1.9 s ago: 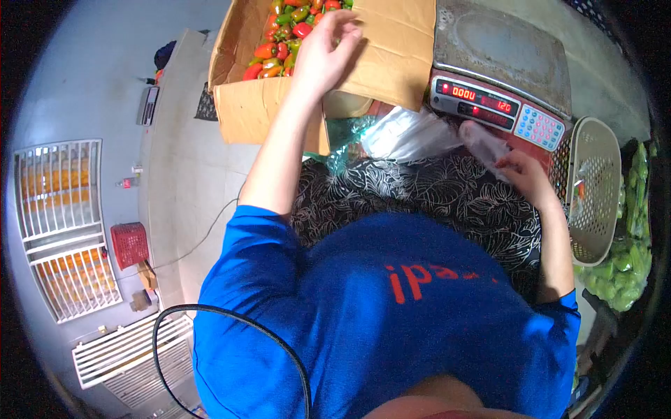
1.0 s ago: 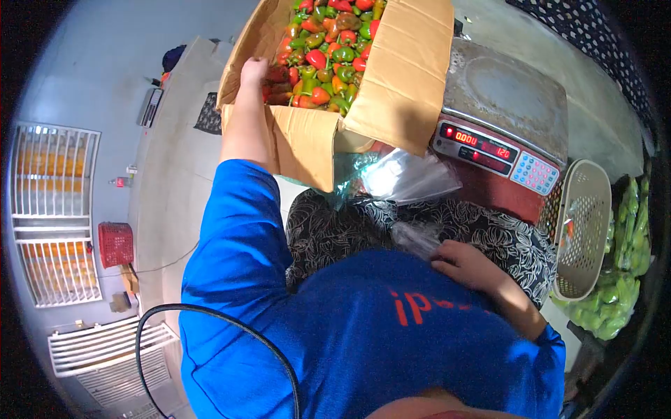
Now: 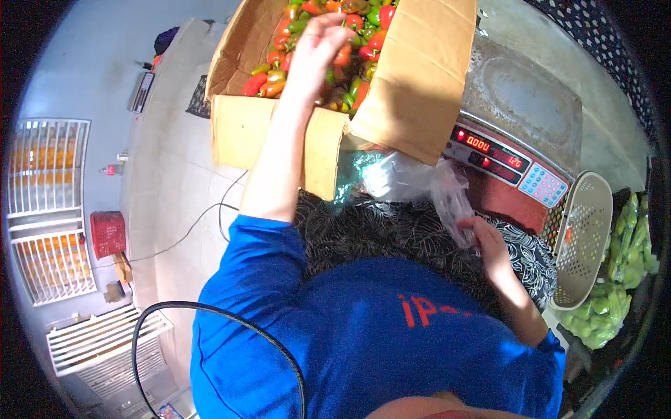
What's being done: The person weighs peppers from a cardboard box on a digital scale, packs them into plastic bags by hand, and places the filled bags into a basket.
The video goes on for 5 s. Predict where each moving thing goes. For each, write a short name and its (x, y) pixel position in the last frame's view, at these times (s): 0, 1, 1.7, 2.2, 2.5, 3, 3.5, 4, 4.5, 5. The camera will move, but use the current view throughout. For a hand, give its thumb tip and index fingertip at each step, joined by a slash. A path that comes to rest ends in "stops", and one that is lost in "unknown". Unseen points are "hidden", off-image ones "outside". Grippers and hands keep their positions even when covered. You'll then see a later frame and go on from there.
clear plastic bag: (453, 204) (440, 217) (432, 236) (432, 248) (425, 242) (427, 239) stops
handful of red-orange peppers: (342, 54) (382, 185) hidden hidden hidden hidden hidden hidden hidden hidden
large red pepper and small orange pepper: hidden hidden hidden hidden hidden hidden hidden hidden (305, 54) (290, 52)
left hand: (341, 30)/(339, 15) (404, 167)/(424, 165) (436, 124)/(434, 111) (416, 255)/(439, 235) (285, 20)/(288, 19) (290, 76)/(282, 55) (286, 58)/(270, 42) (325, 79)/(318, 75) (307, 27)/(319, 33) (261, 81)/(256, 75)
right hand: (474, 224)/(460, 227) (464, 233)/(450, 238) (450, 249)/(444, 251) (445, 262)/(444, 256) (443, 264)/(441, 257) (446, 260)/(442, 255) (445, 259)/(442, 254) stops

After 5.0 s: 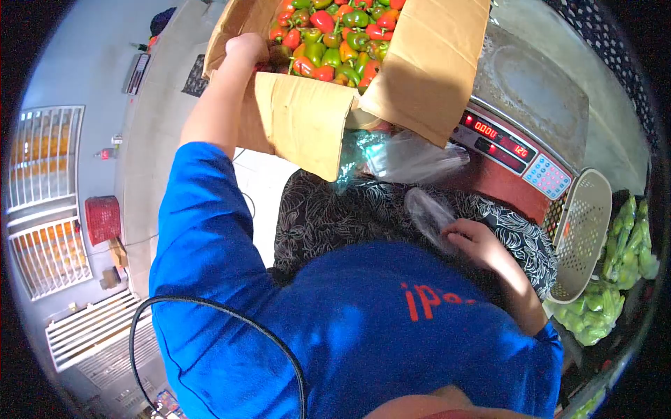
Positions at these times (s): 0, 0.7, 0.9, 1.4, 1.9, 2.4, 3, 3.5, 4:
clear plastic bag: (431, 218) (437, 215) (436, 217) (437, 221) (442, 229) stops
large red pepper and small orange pepper: (297, 26) (278, 25) (301, 36) (424, 145) (459, 184) (460, 188) (467, 205) (452, 189) hidden
left hand: (263, 56)/(257, 50) (274, 36)/(256, 20) (311, 52)/(280, 32) (429, 172)/(415, 142) (461, 206)/(458, 173) (463, 212)/(461, 175) (471, 228)/(472, 187) (451, 201)/(444, 192) (420, 100)/(421, 106)
right hand: (450, 239)/(448, 234) (457, 233)/(451, 231) (456, 236)/(448, 234) (456, 239)/(452, 232) (457, 254)/(453, 243) stops

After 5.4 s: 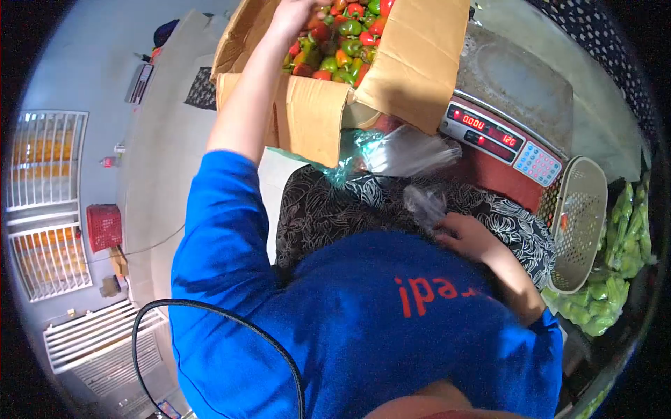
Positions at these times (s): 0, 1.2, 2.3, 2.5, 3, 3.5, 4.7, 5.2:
clear plastic bag: (425, 207) (425, 202) (440, 220) (438, 218) (436, 214) (437, 214) (418, 193) (419, 193)
green pepper: hidden (327, 37) (525, 102) stops
orange pepper: hidden hidden (527, 73) (486, 53) (506, 76) (502, 79) stops
left hand: outside (325, 28)/(319, 30) (548, 95)/(533, 72) (491, 27)/(487, 30) (513, 90)/(518, 61) outside (322, 37)/(321, 25) (314, 29)/(311, 23)
right hand: (440, 238)/(439, 228) (443, 231)/(440, 222) (440, 252)/(439, 241) (438, 249)/(437, 239) (440, 245)/(436, 236) (442, 246)/(439, 240) (439, 220)/(434, 211) (438, 219)/(434, 211)

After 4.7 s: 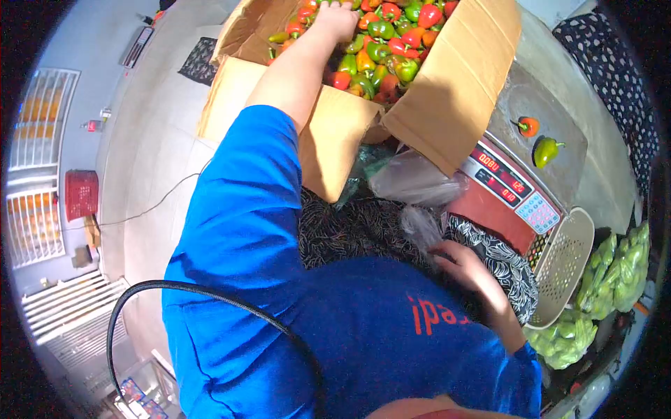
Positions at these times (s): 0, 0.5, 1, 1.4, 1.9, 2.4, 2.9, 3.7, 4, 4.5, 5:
clear plastic bag: (421, 228) (423, 228) (425, 228) (425, 228) (426, 228) (429, 232) (440, 244) (445, 257) (453, 259) (447, 255) (454, 260)
green-orange pepper: hidden hidden hidden hidden hidden outside (546, 112) (542, 120) stops
red pepper: hidden hidden hidden outside outside outside hidden hidden (569, 184) (564, 176) (564, 176)
left hand: (349, 33)/(350, 20) (342, 23)/(339, 15) outside outside (326, 19)/(324, 11) outside (542, 119)/(538, 96) (578, 208)/(592, 196) (567, 201)/(582, 186) (591, 177)/(602, 159) (599, 156)/(607, 139)
right hand: (438, 260)/(434, 249) (437, 259)/(434, 248) (440, 256)/(435, 248) (437, 259)/(435, 249) (440, 259)/(436, 250) (437, 266)/(434, 254) (436, 280)/(433, 266) (436, 289)/(433, 273) (443, 290)/(442, 274) (440, 283)/(440, 271) (445, 289)/(445, 277)

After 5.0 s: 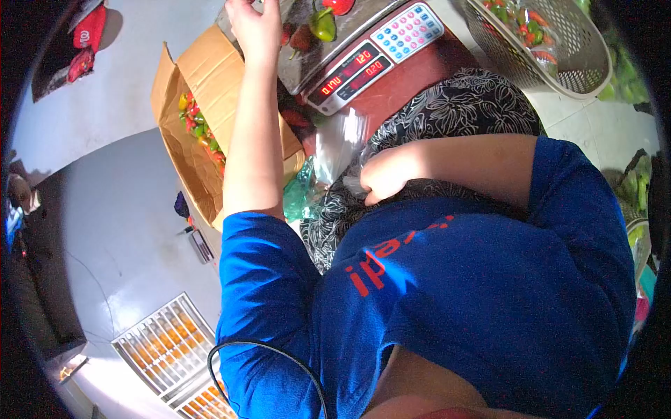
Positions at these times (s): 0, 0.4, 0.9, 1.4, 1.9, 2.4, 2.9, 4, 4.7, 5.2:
clear plastic bag: (355, 180) (355, 180) (355, 179) (374, 91) (344, 96) (362, 100) (348, 115) (365, 131) (378, 121) (357, 116)
orange pepper: (301, 39) (301, 39) (301, 37) (301, 35) (244, 56) (321, 110) (362, 123) (367, 151) (371, 143) (354, 136)
green-orange pepper: (285, 34) (285, 34) (284, 34) (283, 38) (265, 51) (346, 104) (379, 129) (362, 137) (349, 140) (360, 153)
left hand: outside outside (306, 42)/(284, 27) (307, 46)/(288, 36) (244, 68)/(256, 51) (306, 123)/(336, 108) (353, 129)/(366, 116) (372, 145)/(368, 142) (379, 156)/(361, 140) (336, 144)/(356, 143)
right hand: (370, 206)/(382, 190) (371, 205)/(380, 189) (371, 205)/(378, 190) (381, 117)/(378, 109) (345, 90)/(327, 85) (347, 91)/(321, 81) (349, 114)/(327, 111) (370, 122)/(349, 123) (373, 117)/(358, 114) (381, 128)/(346, 119)

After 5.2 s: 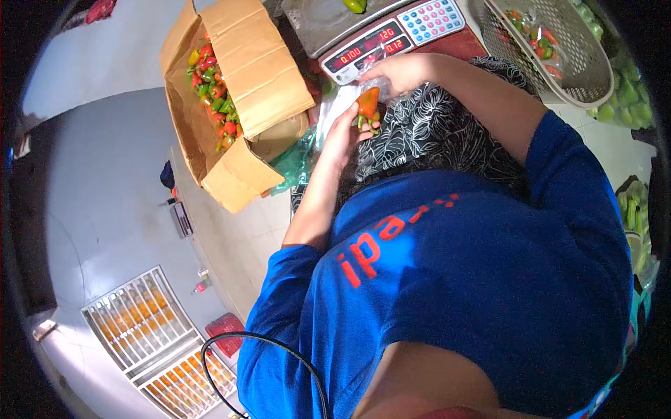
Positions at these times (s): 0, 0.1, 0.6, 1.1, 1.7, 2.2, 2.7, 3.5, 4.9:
clear plastic bag: (375, 82) (367, 72) (359, 55) (339, 53) (405, 81) (386, 66) (355, 46) (374, 65) (382, 73)
orange pepper: (368, 102) (368, 98) (353, 86) (321, 79) (304, 80) (340, 71) (321, 81) (282, 75) (377, 167)
green-orange pepper: (374, 115) (376, 109) (366, 93) (348, 77) (335, 69) (367, 64) (348, 71) (315, 54) (375, 88)
left hand: (352, 102)/(370, 107) (353, 96)/(372, 101) (340, 89)/(356, 85) (307, 89)/(334, 73) (286, 96)/(319, 71) (316, 75)/(356, 58) (304, 91)/(336, 77) (270, 88)/(296, 69) (373, 93)/(370, 79)
right hand: (397, 96)/(363, 84) (389, 106)/(353, 90) (366, 85)/(335, 74) (359, 73)/(334, 64) (394, 69)/(389, 64) (375, 68)/(351, 56) (378, 59)/(365, 39) (386, 63)/(364, 41) (383, 68)/(357, 55)

